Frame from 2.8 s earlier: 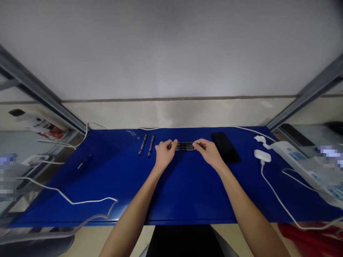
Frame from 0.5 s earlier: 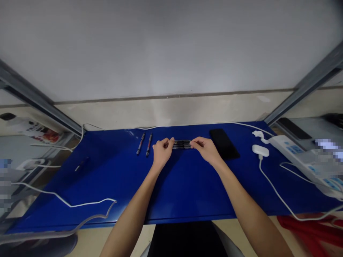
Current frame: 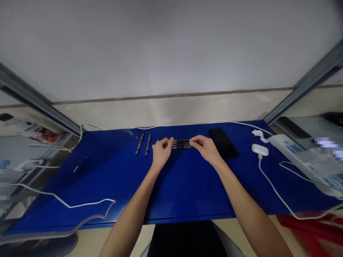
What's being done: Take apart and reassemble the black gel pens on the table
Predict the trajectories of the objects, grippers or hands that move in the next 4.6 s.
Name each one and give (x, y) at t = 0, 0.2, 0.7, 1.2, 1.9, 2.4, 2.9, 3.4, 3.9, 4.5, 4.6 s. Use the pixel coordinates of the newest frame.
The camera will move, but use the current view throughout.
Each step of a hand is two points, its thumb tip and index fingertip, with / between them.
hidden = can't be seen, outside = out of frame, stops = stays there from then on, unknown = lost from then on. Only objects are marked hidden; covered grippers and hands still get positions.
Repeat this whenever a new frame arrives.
left hand: (172, 138)/(166, 149) (172, 138)/(166, 149) (172, 138)/(166, 149) (171, 137)/(165, 148) (171, 138)/(166, 148) (174, 140)/(170, 149) (176, 141)/(174, 149) (172, 139)/(170, 149) (174, 140)/(172, 149) (183, 147)/(185, 145) (183, 146)/(184, 144)
right hand: (190, 142)/(190, 143) (192, 140)/(192, 146) (191, 141)/(191, 145) (191, 140)/(191, 144) (193, 138)/(193, 146) (190, 142)/(190, 144) (194, 138)/(193, 140) (199, 139)/(200, 140) (192, 141)/(192, 139) (188, 143)/(188, 148) (187, 144)/(187, 146)

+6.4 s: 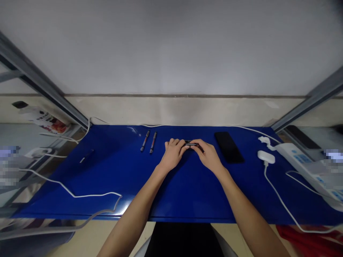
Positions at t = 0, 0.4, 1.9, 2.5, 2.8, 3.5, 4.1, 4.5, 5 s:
black gel pen: (190, 144) (192, 145) (207, 143) (211, 146) (211, 145) (210, 146) stops
gel pen with reddish barrel: (153, 143) (153, 143) (153, 143) (154, 142) (153, 141) (150, 141) (147, 141) stops
left hand: (188, 146)/(186, 148) (187, 145)/(185, 148) (198, 152)/(198, 153) (158, 139)/(154, 138) (154, 138)/(150, 140) (151, 139)/(148, 140) (149, 137)/(146, 139) (148, 138)/(145, 137) (149, 138)/(144, 136)
right hand: (193, 146)/(189, 145) (192, 146)/(191, 148) (220, 131)/(211, 142) (227, 132)/(222, 145) (226, 132)/(219, 145) (224, 132)/(218, 146) stops

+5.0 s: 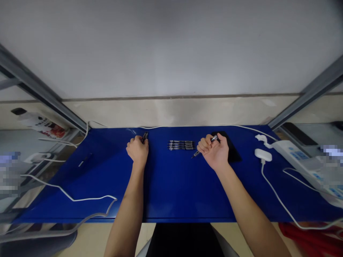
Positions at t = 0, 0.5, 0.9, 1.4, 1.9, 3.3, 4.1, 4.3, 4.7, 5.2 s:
left hand: (146, 139)/(141, 138) (160, 136)/(158, 140) (171, 141)/(166, 149) (170, 141)/(167, 148) (171, 141)/(167, 148) (181, 146)/(177, 153) (181, 145)/(178, 152) (181, 145)/(179, 152) (181, 145)/(179, 154) (188, 150)/(186, 158)

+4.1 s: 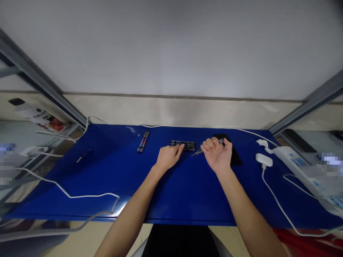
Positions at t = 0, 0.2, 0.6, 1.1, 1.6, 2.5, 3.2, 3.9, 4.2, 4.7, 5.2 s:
black gel pen: (207, 148) (207, 148) (208, 148) (206, 148) (189, 141) (161, 134) (148, 141) stops
left hand: (183, 146)/(179, 153) (183, 146)/(180, 152) (184, 146)/(180, 155) (191, 151)/(188, 159) (180, 139)/(181, 141) (164, 135)/(163, 136) (150, 140)/(148, 140) (149, 139)/(146, 138) (149, 139)/(144, 136) (161, 135)/(157, 132) (185, 150)/(185, 148)
right hand: (224, 138)/(220, 148) (224, 138)/(220, 148) (225, 138)/(221, 148) (226, 133)/(218, 148) (204, 138)/(201, 148) (184, 152)/(183, 155) (185, 152)/(188, 160) (185, 152)/(188, 161) (188, 151)/(187, 154) (189, 154)/(188, 152) (190, 150)/(187, 149)

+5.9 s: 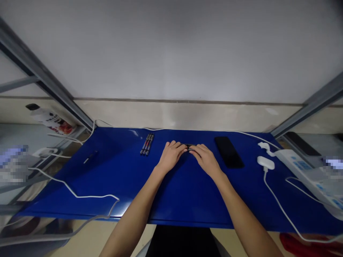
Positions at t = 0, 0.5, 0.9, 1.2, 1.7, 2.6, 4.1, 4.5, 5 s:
left hand: (187, 150)/(187, 149) (187, 151)/(186, 151) (187, 150)/(188, 149) (188, 152)/(189, 149) (183, 147)/(183, 149) (182, 145)/(180, 148) (179, 142)/(175, 151) stops
right hand: (193, 151)/(188, 150) (193, 150)/(191, 144) (194, 151)/(192, 139) (194, 150)/(192, 139) (199, 146)/(197, 140) (202, 143)/(199, 147) (198, 145)/(197, 150) stops

